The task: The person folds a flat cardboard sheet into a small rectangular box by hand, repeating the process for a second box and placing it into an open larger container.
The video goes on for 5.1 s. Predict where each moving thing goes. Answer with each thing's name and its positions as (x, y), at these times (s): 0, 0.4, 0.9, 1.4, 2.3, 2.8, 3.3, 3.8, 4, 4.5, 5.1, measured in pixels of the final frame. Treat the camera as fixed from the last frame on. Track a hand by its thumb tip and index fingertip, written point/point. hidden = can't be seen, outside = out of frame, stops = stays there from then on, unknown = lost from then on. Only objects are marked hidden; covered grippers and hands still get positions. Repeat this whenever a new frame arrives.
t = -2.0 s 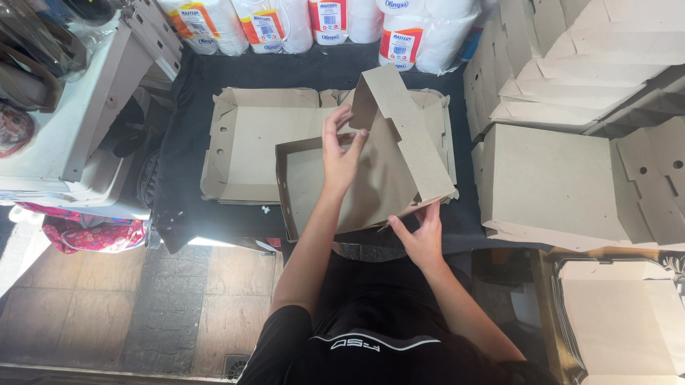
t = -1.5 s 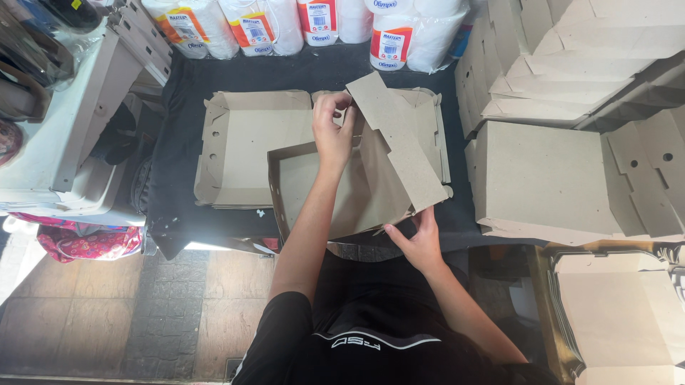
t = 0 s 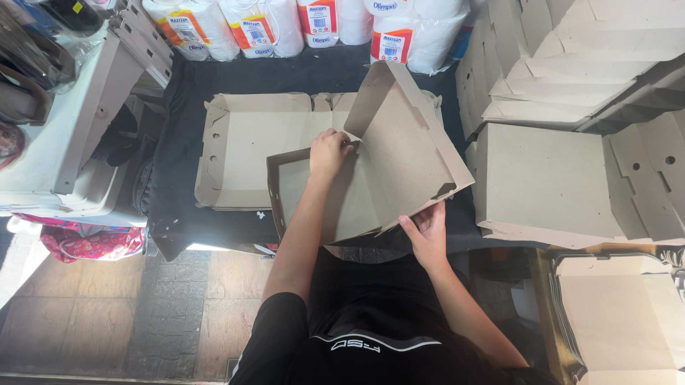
brown cardboard clamshell box: (369, 176) (368, 178) (368, 179) (369, 180) (377, 174) (382, 170) (385, 172) (382, 176) (378, 176) stops
left hand: (352, 146)/(347, 141) (339, 147)/(346, 144) (342, 147)/(346, 146) (345, 149)/(349, 145) (346, 151)/(350, 134) (363, 150)/(357, 129) (361, 158)/(359, 141) (264, 167)/(271, 162) (268, 181)/(267, 178) (262, 187)/(264, 184) (267, 184)/(268, 184)
right hand: (398, 217)/(435, 184) (399, 217)/(434, 185) (397, 219)/(430, 185) (396, 219)/(431, 186) (418, 209)/(445, 183) (458, 214)/(448, 200) (427, 221)/(431, 210) (370, 262)/(363, 251) (355, 256)/(348, 230) (337, 256)/(333, 233) (336, 259)/(333, 233)

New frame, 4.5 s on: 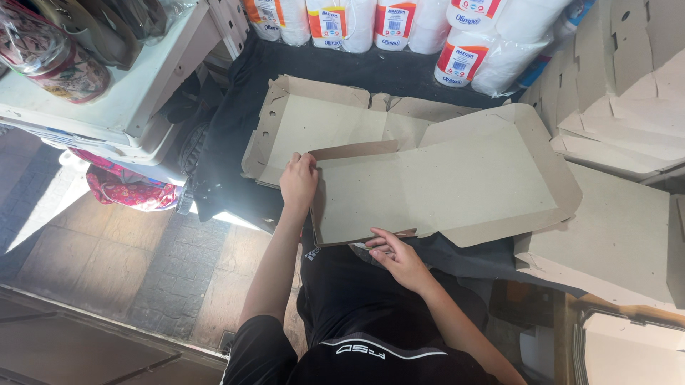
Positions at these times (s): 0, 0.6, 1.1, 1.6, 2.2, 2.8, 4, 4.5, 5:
brown cardboard clamshell box: (423, 185) (423, 185) (422, 186) (419, 179) (414, 173) (412, 172) (394, 160) (391, 154) (387, 150)
left hand: (310, 170)/(312, 167) (314, 169)/(315, 169) (324, 169)/(322, 151) (312, 222)/(314, 229) (319, 227)/(323, 229) (317, 225)/(317, 228) (312, 207)/(305, 201) (301, 190)/(285, 182) (369, 206)/(361, 185)
right hand: (372, 252)/(371, 229) (370, 254)/(371, 229) (369, 254)/(369, 232) (367, 250)/(369, 229) (369, 250)/(371, 231) (375, 248)/(375, 236) (335, 247)/(337, 211) (361, 243)/(356, 221) (436, 199)/(433, 192)

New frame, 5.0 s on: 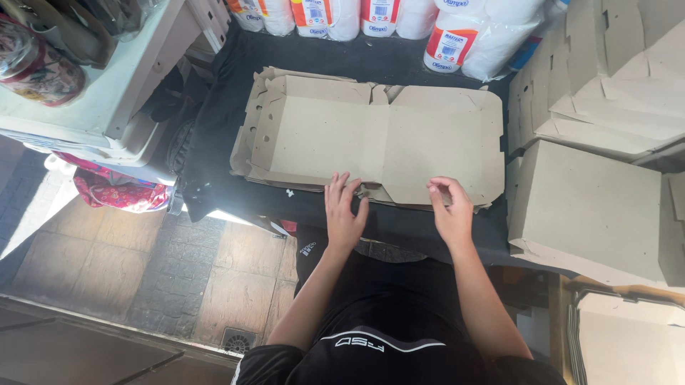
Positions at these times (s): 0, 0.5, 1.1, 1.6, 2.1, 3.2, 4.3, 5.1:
brown cardboard clamshell box: (589, 210) (589, 210) (589, 210) (589, 210) (607, 210) (611, 214) (424, 148) (436, 155)
left hand: (365, 199)/(355, 178) (397, 205)/(393, 190) (396, 209)/(394, 189) (443, 219)/(443, 197) (535, 259)/(562, 218) (525, 241)/(541, 218) (396, 208)/(367, 185) (421, 227)/(387, 203)
right hand: (432, 189)/(429, 182) (468, 200)/(477, 189) (460, 208)/(471, 194) (468, 207)/(474, 200) (508, 217)/(504, 210) (502, 224)/(500, 218) (457, 216)/(457, 213) (404, 226)/(424, 199)

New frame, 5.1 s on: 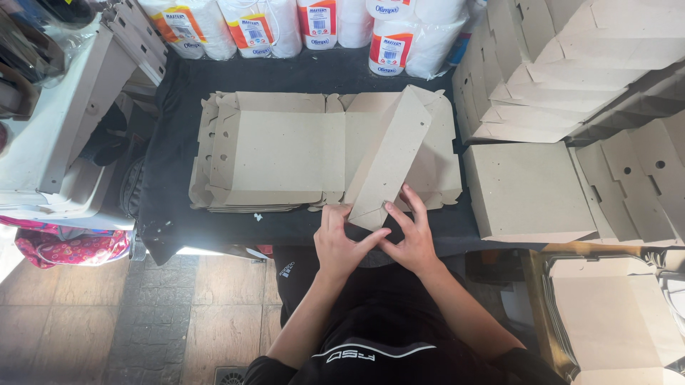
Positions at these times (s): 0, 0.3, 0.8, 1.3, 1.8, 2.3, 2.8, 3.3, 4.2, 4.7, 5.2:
brown cardboard clamshell box: (389, 158) (384, 157) (407, 160) (419, 174) (405, 168) (404, 167) (414, 160) (410, 163) (392, 163) (390, 162) (374, 156)
left hand: (388, 230)/(352, 211) (386, 230)/(350, 207) (378, 220)/(347, 194) (379, 215)/(356, 191) (372, 213)/(341, 192) (363, 210)/(336, 192) (375, 218)/(377, 210) (384, 217)/(378, 191) (384, 213)/(386, 206) (397, 225)/(396, 224) (388, 222)/(384, 208)
right hand: (372, 231)/(386, 201) (376, 224)/(389, 205) (378, 224)/(387, 203) (389, 226)/(396, 207) (402, 237)/(418, 209) (399, 228)/(413, 200) (408, 216)/(420, 194) (408, 218)/(420, 198) (399, 227)/(429, 188) (387, 233)/(410, 195) (386, 240)/(412, 197)

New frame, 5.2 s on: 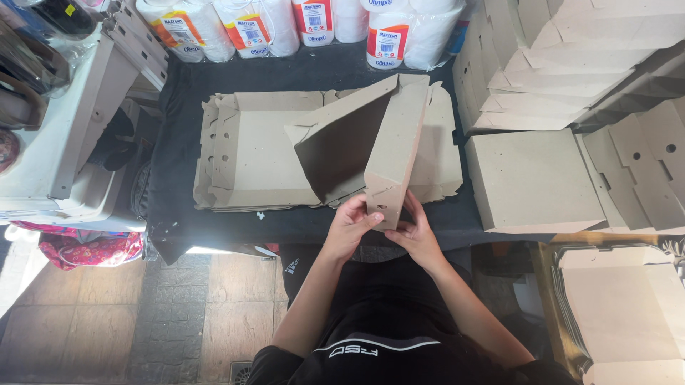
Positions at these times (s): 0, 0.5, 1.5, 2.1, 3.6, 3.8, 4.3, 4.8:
brown cardboard clamshell box: (369, 150) (358, 145) (346, 156) (357, 161) (361, 172) stops
left hand: (382, 215)/(378, 201) (384, 219)/(388, 212) (391, 224)/(395, 224) (392, 224)/(391, 208) (375, 227)/(378, 229) (378, 226)/(387, 225) (392, 228)/(395, 220) (390, 200)/(395, 201)
right hand: (383, 233)/(408, 189) (397, 224)/(407, 192) (416, 228)/(404, 208) (387, 247)/(400, 205) (377, 232)/(395, 202) (373, 232)/(395, 203) (375, 232)/(401, 200) (381, 227)/(402, 199)

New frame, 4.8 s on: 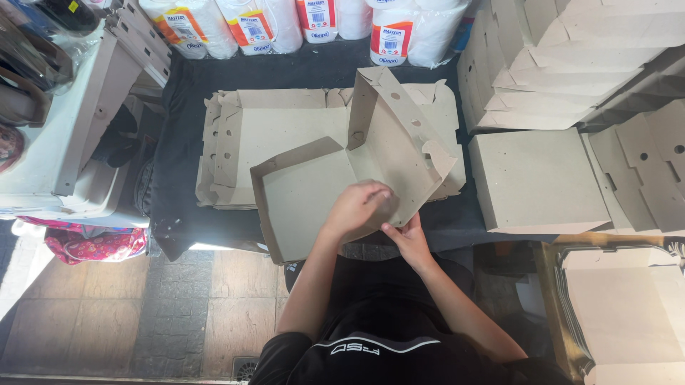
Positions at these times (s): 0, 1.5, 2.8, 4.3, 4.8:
left hand: (391, 197)/(397, 198) (353, 142)/(348, 145) (375, 152)/(380, 127) (345, 182)/(343, 178) (251, 219)/(258, 213)
right hand: (383, 224)/(404, 195) (374, 243)/(390, 209) (406, 224)/(402, 214) (390, 214)/(376, 213) (342, 247)/(333, 244)

